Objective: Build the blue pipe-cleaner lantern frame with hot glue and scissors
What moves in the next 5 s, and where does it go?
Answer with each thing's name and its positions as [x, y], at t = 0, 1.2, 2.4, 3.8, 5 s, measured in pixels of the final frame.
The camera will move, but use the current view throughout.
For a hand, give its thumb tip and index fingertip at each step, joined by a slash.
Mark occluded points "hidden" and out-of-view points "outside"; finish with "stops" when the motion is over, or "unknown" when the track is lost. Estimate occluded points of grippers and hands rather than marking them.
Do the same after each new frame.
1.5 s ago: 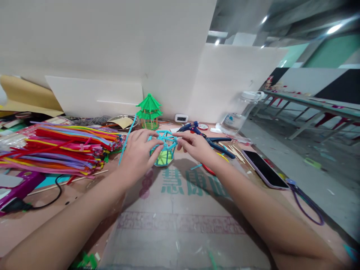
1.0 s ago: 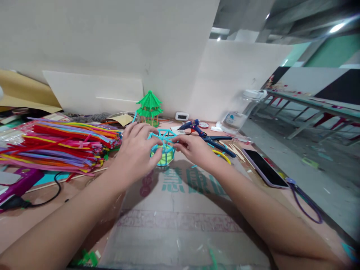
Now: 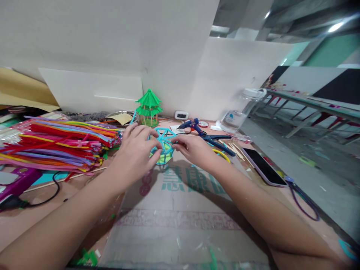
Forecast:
left hand: [159, 148]/[160, 151] [164, 159]/[157, 130] [162, 156]/[156, 138] stops
right hand: [173, 146]/[169, 145] [179, 142]/[176, 141] [170, 146]/[168, 149] [168, 148]/[168, 151] [164, 152]/[166, 150]

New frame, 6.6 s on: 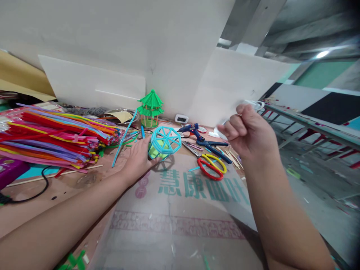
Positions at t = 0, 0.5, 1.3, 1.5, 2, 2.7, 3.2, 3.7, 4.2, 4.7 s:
blue pipe-cleaner lantern frame with green base: [164, 143] [165, 143] [164, 143] [165, 143] [166, 143] [170, 147] [169, 147] [170, 149] [167, 148] [168, 145]
right hand: [241, 104]/[237, 116] [191, 136]/[197, 144] [179, 145]/[183, 150] [196, 129]/[196, 133] [214, 123]/[212, 117] [176, 146]/[175, 148] [171, 151]/[168, 154] [169, 159]/[167, 161] [180, 140]/[185, 152] [192, 135]/[187, 134]

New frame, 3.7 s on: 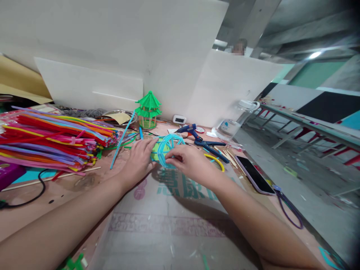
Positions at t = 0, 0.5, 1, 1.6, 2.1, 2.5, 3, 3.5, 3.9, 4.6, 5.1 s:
blue pipe-cleaner lantern frame with green base: [168, 150] [165, 148] [166, 146] [165, 146] [164, 144] [164, 144] [164, 144] [159, 145] [159, 146] [161, 147] [161, 147]
left hand: [156, 160]/[158, 140] [157, 160]/[156, 139] [159, 159]/[154, 138] [158, 157]/[153, 142] [148, 159]/[144, 141] [190, 167]/[187, 154] [151, 139]/[146, 146] [156, 158]/[147, 135] [155, 162]/[153, 145] [149, 161]/[152, 147] [149, 160]/[152, 147]
right hand: [168, 159]/[165, 162] [178, 140]/[183, 153] [190, 135]/[185, 134] [205, 130]/[203, 127] [194, 124]/[185, 130] [206, 115]/[188, 127] [202, 119]/[200, 120] [174, 147]/[170, 134] [174, 144]/[169, 140] [172, 153]/[171, 154] [170, 154]/[170, 157]

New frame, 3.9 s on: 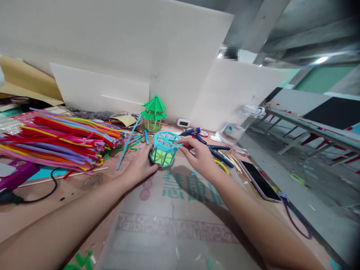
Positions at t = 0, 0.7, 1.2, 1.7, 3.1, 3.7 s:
blue pipe-cleaner lantern frame with green base: [165, 149] [167, 150] [167, 150] [168, 153] stops
right hand: [179, 147]/[175, 143] [177, 156]/[176, 157] [176, 157]/[175, 160] [174, 159]/[171, 161] [171, 166]/[168, 167] [174, 159]/[174, 166]

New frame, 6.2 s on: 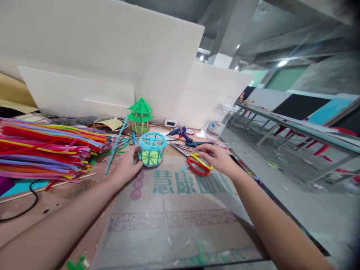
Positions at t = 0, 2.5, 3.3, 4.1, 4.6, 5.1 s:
blue pipe-cleaner lantern frame with green base: [152, 149] [152, 149] [154, 158] stops
left hand: [142, 160]/[144, 149] [153, 162]/[147, 144] [142, 167]/[150, 147] [147, 158]/[151, 157] [146, 159]/[152, 159] [146, 159]/[150, 160]
right hand: [198, 153]/[194, 153] [185, 137]/[182, 138] [168, 154]/[166, 156] [162, 156]/[157, 159] [164, 158]/[155, 160] [166, 157]/[164, 158]

